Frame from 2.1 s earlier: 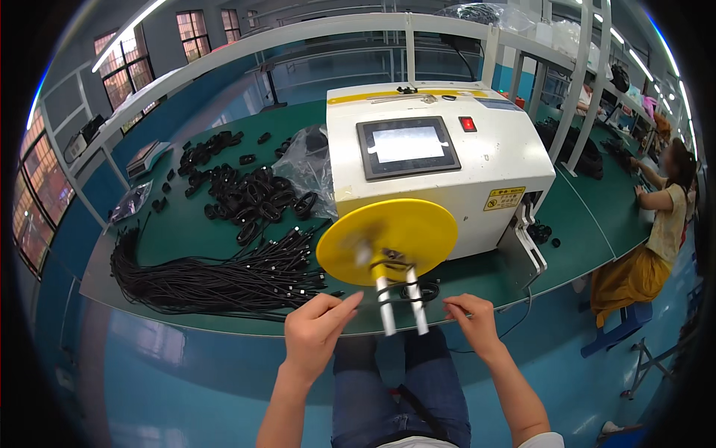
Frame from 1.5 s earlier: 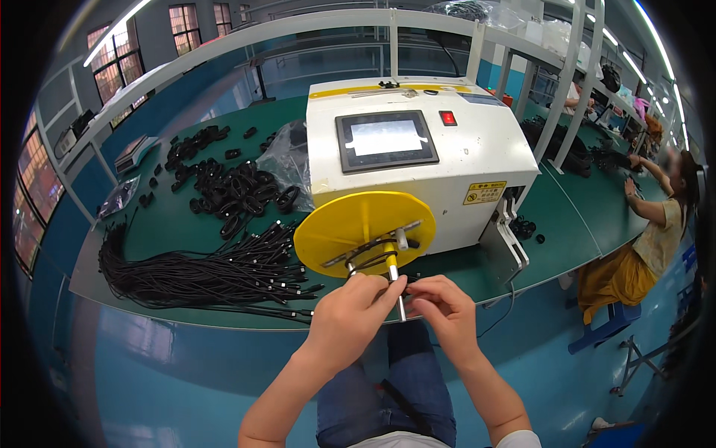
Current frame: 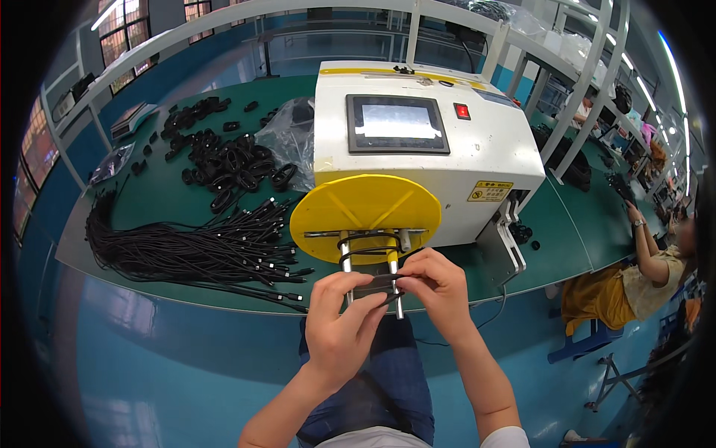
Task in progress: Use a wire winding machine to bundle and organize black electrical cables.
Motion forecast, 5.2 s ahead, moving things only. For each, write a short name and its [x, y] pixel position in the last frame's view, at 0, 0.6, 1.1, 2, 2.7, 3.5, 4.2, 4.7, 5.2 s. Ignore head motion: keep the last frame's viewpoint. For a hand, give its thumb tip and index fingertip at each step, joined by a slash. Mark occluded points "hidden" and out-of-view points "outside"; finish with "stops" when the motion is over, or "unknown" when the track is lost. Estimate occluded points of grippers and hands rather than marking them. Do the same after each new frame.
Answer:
left hand: [382, 309]/[381, 299] [386, 318]/[387, 307] [335, 299]/[332, 281] [339, 313]/[338, 300] [333, 311]/[334, 306] [338, 302]/[343, 289] [344, 304]/[335, 292] [337, 299]/[338, 286] [346, 302]/[351, 289]
right hand: [396, 285]/[400, 271] [404, 293]/[411, 284] [401, 300]/[413, 293] [402, 302]/[408, 290] [401, 301]/[406, 292] [398, 307]/[402, 290] stops

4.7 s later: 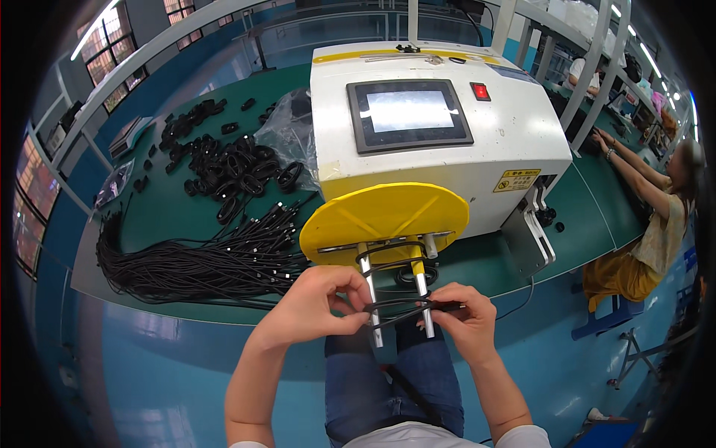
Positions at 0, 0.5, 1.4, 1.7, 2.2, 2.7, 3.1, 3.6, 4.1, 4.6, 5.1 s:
black cable: [395, 291] [396, 294] [394, 293] [394, 293] [396, 296] [393, 301] [396, 298] [395, 297] [396, 299] [412, 300] [412, 283]
left hand: [362, 314]/[362, 300] [372, 319]/[375, 305] [363, 318]/[362, 312] [377, 311]/[357, 307] [386, 321]/[361, 318] [379, 319]/[368, 312] [362, 331]/[365, 323] [360, 331]/[362, 327] [355, 332]/[345, 313] [406, 332]/[397, 255] [385, 295]/[388, 244]
right hand: [430, 314]/[433, 299] [430, 314]/[431, 302] [431, 309]/[433, 301] [429, 310]/[432, 303] [429, 316]/[436, 310] [430, 318]/[426, 313] [435, 311]/[432, 304] [462, 313]/[472, 304] [420, 335]/[416, 328] [414, 329]/[404, 320] [434, 258]/[432, 244]

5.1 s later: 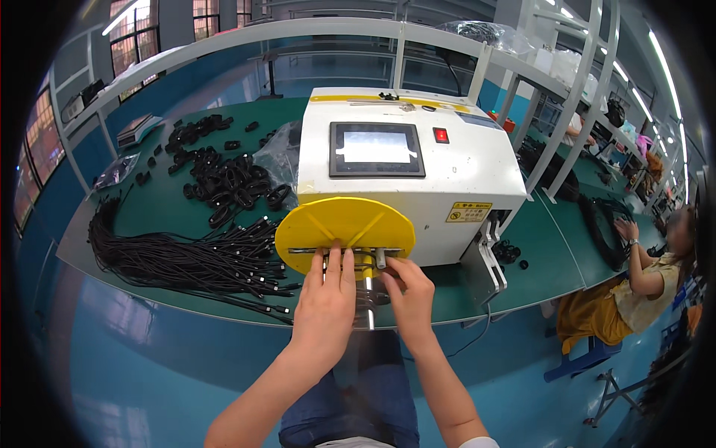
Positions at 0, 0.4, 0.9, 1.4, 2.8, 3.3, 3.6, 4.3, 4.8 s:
black cable: [366, 291] [362, 290] [363, 293] [362, 303] [355, 374] [362, 369] [362, 375] [376, 368] [398, 361]
left hand: [341, 300]/[347, 253] [343, 308]/[348, 252] [342, 307]/[349, 260] [347, 317]/[351, 282] [375, 388]/[369, 381] [376, 383]/[371, 380] [385, 388]/[382, 381] [390, 382]/[386, 378] [413, 366]/[400, 363]
right hand: [388, 273]/[388, 261] [367, 273]/[368, 258] [366, 280]/[370, 273] [367, 291]/[370, 283] [368, 380]/[370, 377] [371, 369]/[364, 355] [364, 382]/[345, 366] [431, 355]/[423, 343] [516, 247]/[515, 245]

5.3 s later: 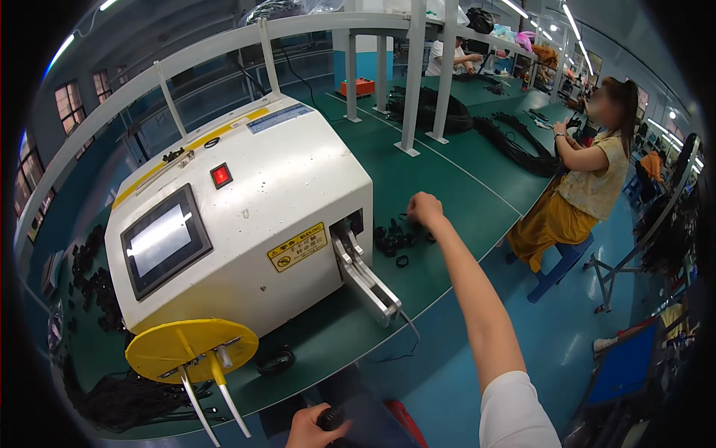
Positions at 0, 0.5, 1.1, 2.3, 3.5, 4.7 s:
black cable: [330, 419] [322, 407] [326, 384] [308, 394] [325, 385] [304, 407]
small black cable strap: [409, 215] [425, 245] [361, 374] [336, 382] [355, 382] [334, 404]
left hand: [352, 421]/[336, 421] [348, 408]/[338, 410] [352, 378]/[345, 378] [339, 388]/[329, 387] [348, 382]/[332, 381] [332, 407]/[313, 399]
right hand: [413, 212]/[411, 210] [428, 243]/[425, 238] [368, 372]/[364, 366] [340, 381]/[341, 377] [369, 392]/[364, 384] [343, 406]/[344, 405]

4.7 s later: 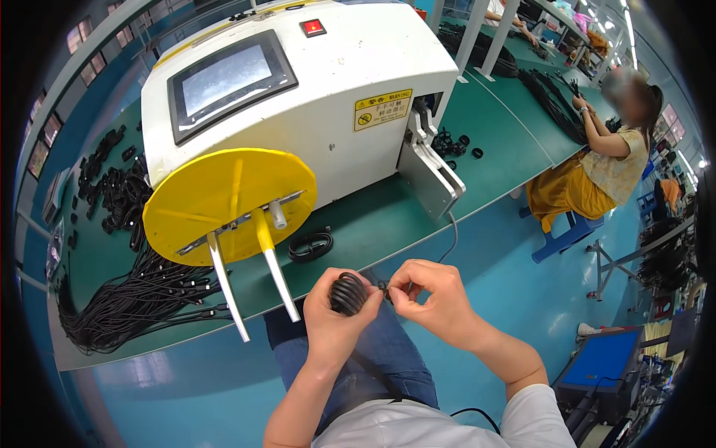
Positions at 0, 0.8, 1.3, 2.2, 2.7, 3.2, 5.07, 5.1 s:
black cable: [348, 295] [348, 292] [329, 300] [335, 302] [346, 305] [350, 318] [380, 292] [373, 297]
small black cable strap: hidden hidden hidden [475, 155] [377, 308] [363, 297] [412, 266] [404, 270]
left hand: [379, 296]/[360, 284] [380, 305]/[368, 285] [366, 315]/[355, 291] [358, 312]/[353, 296] [373, 317]/[369, 297] [352, 328]/[353, 294] [334, 319]/[318, 278] [340, 318]/[319, 275]
right hand: [394, 294]/[398, 292] [393, 297]/[396, 295] [405, 283]/[405, 286] [481, 156]/[481, 156] [382, 298]/[376, 307] [365, 298]/[359, 296] [396, 284]/[391, 281] [393, 284]/[388, 280]

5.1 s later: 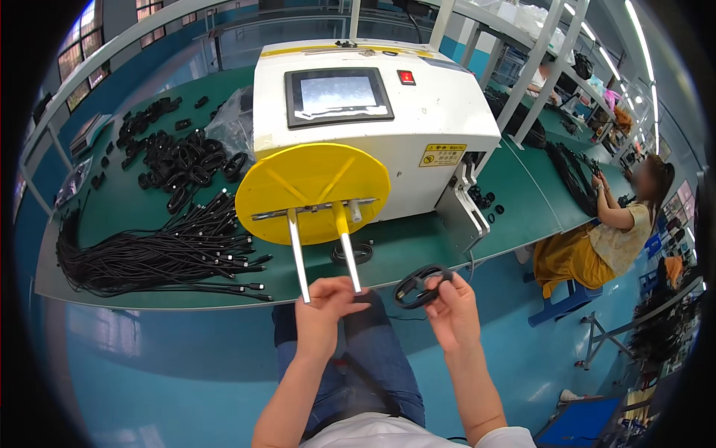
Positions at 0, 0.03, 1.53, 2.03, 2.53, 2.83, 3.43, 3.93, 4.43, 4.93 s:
black cable: [421, 287] [414, 291] [349, 314] [304, 319] [212, 229] [188, 170] [190, 174] hidden hidden hidden
black cable: hidden hidden hidden hidden hidden hidden [202, 254] [308, 230] [358, 232] [323, 211]
left hand: [373, 307]/[363, 273] [377, 308]/[365, 270] [329, 289]/[354, 286] [281, 292]/[307, 291] [204, 218]/[199, 205] [189, 178]/[180, 176] [203, 258]/[206, 247] [251, 231]/[260, 205] [344, 235]/[350, 226] [303, 216]/[306, 204]
right hand: [429, 288]/[425, 285] [426, 288]/[422, 285] [400, 308]/[396, 296] [351, 330]/[346, 323] [336, 318]/[331, 310] [333, 313]/[326, 306] [325, 337]/[318, 328] [373, 341]/[364, 324] [370, 243]/[373, 236] [361, 229]/[366, 224]

